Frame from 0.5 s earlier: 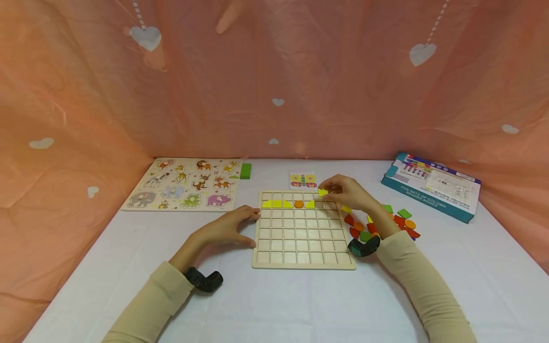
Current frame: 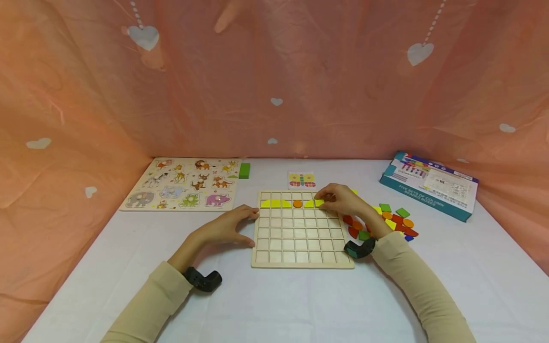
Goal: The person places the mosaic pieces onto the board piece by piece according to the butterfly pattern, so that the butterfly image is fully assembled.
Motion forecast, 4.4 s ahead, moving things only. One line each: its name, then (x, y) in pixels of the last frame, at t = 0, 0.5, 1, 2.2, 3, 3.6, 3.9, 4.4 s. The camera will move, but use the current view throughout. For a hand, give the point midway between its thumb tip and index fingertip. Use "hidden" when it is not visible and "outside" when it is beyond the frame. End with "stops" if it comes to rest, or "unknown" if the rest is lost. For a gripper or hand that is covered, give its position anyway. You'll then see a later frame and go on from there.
yellow quarter-circle tile: (360, 201) (360, 201) (360, 201) (360, 201) (353, 191) (328, 192) (330, 201) (329, 204)
right hand: (315, 203) (314, 204) (328, 189) (356, 199) (353, 192) (324, 195) (325, 202) (325, 204)

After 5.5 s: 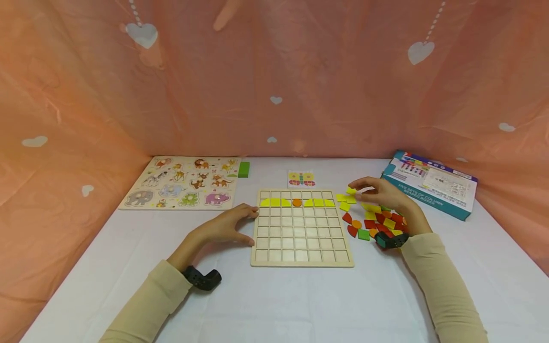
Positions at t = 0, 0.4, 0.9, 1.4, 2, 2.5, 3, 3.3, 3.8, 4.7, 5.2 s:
yellow square tile: (351, 199) (351, 199) (349, 189) (288, 185) (264, 210) stops
right hand: (349, 193) (348, 198) (344, 190) (284, 186) (260, 210) (259, 211) (266, 200) (296, 185) (349, 182) (350, 203) (352, 223)

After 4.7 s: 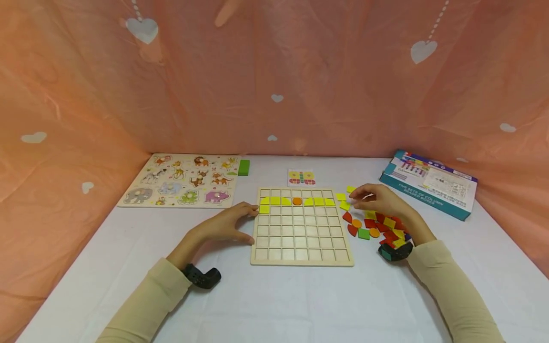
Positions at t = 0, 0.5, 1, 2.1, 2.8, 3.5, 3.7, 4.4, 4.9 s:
orange round tile: (357, 223) (356, 223) (354, 212) (276, 208) stops
yellow square tile: (351, 189) (351, 189) (351, 189) (351, 189) (351, 189) (351, 189) (352, 188) (343, 182) (297, 196)
right hand: (350, 202) (353, 222) (349, 213) (270, 209) (274, 202) (347, 180) (348, 186) (338, 183) (291, 197)

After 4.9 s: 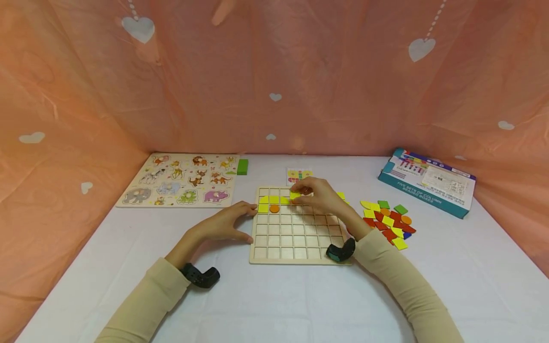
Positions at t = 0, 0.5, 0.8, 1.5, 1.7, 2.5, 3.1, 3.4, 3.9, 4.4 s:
yellow square tile: (295, 195) (287, 208) stops
green square tile: (401, 210) (401, 210) (401, 210) (401, 210) (401, 210) (401, 210) (400, 208) (391, 193) (321, 180) (297, 202)
right hand: (290, 196) (281, 209) (281, 210) (291, 200) (311, 195) (394, 204) (394, 209) (386, 195) (316, 181) (291, 205)

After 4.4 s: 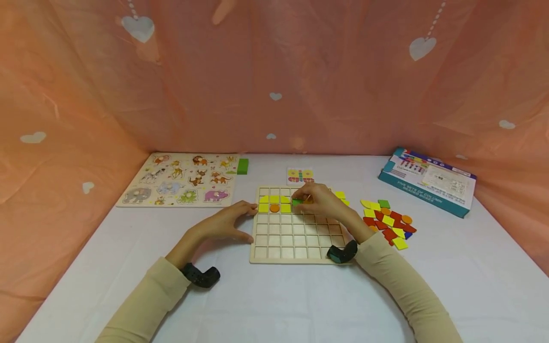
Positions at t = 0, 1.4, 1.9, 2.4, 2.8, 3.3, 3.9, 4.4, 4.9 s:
yellow square tile: (341, 194) (341, 194) (341, 194) (340, 194) (341, 193) (320, 186) (310, 206) stops
right hand: (291, 204) (315, 188) (343, 188) (336, 195) (337, 192) (316, 187) (305, 207) (303, 209) (311, 196)

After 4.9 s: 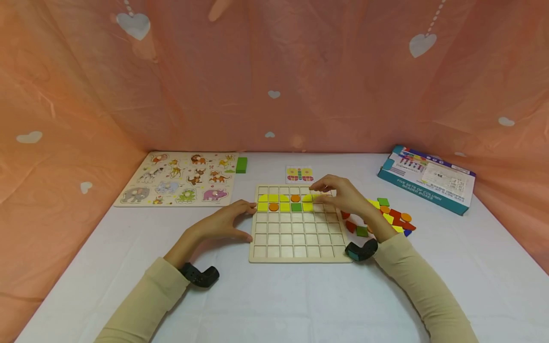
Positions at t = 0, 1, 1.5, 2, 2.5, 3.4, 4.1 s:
orange round tile: (406, 217) (406, 217) (406, 215) (355, 191) (322, 203) (319, 206) (319, 207)
right hand: (311, 195) (401, 213) (400, 213) (350, 192) (315, 204) (314, 207) (360, 194)

